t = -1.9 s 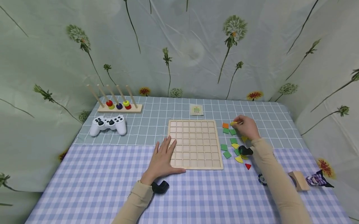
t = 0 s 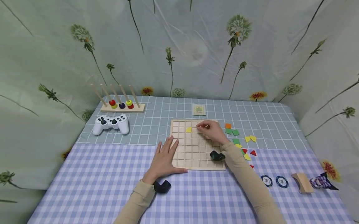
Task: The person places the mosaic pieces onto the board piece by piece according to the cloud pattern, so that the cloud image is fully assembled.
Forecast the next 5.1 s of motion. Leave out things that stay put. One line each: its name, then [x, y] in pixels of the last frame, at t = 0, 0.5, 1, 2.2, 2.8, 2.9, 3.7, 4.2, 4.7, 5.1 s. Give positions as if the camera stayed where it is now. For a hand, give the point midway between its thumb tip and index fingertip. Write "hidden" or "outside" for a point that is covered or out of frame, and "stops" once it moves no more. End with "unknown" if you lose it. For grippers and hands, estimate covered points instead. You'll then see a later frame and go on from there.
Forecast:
orange square tile: [228, 126] [228, 126] [228, 126] [204, 127] [195, 130] stops
right hand: [196, 128] [224, 124] [227, 127] [202, 129] [194, 128] [193, 128] [204, 130] [242, 134] [248, 139] [246, 137]

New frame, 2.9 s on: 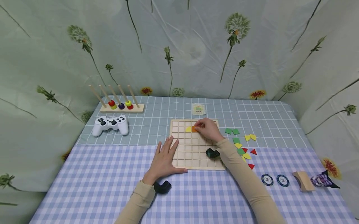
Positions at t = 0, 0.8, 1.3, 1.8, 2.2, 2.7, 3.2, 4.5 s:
yellow quarter-circle tile: [247, 138] [247, 138] [247, 136] [246, 135] [246, 135] [245, 134] [227, 130] [201, 130]
right hand: [193, 128] [204, 130] [242, 133] [248, 138] [246, 136] [244, 136] [226, 130] [200, 129]

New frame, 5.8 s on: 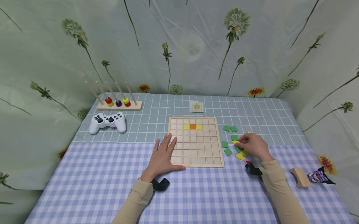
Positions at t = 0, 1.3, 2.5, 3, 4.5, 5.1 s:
yellow quarter-circle tile: [236, 142] [188, 134] [180, 133] stops
green square tile: [227, 128] [227, 128] [227, 128] hidden [193, 130] [187, 132]
right hand: [237, 144] [188, 132] [180, 133] [214, 129] [192, 130] [185, 131]

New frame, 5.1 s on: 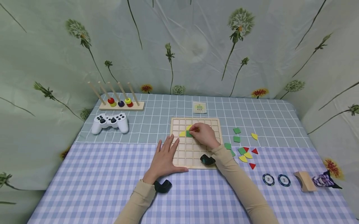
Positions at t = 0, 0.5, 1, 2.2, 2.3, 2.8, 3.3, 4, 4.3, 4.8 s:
green square tile: [237, 131] [237, 131] hidden [224, 130] [217, 131] [197, 134] stops
right hand: [188, 133] [189, 134] [218, 130] [223, 132] [217, 133] [197, 133] [195, 133] [218, 134] [235, 139] [236, 140]

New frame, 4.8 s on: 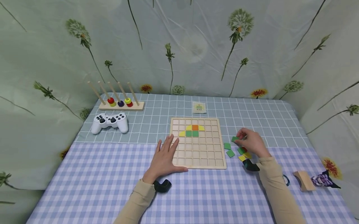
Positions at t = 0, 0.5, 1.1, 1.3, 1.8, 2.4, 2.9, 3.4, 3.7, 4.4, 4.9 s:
green square tile: [234, 139] [215, 134] [202, 133] stops
yellow quarter-circle tile: [254, 136] [254, 136] [254, 136] [254, 136] [254, 136] hidden hidden [249, 132] [245, 131] [212, 132] [208, 134]
right hand: [236, 140] [215, 135] [202, 132] [202, 132] [204, 135] [249, 134] [253, 138] [249, 133] [244, 132] [211, 132] [207, 134]

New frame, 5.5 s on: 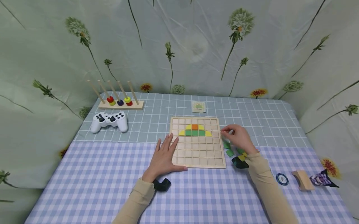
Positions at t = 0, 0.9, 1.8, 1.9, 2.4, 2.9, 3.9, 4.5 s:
yellow quarter-circle tile: hidden [242, 157] [229, 153] [222, 150] [189, 140] [182, 138] stops
right hand: [221, 133] [241, 158] [228, 156] [221, 153] [189, 140] [181, 138] [181, 140] [187, 141]

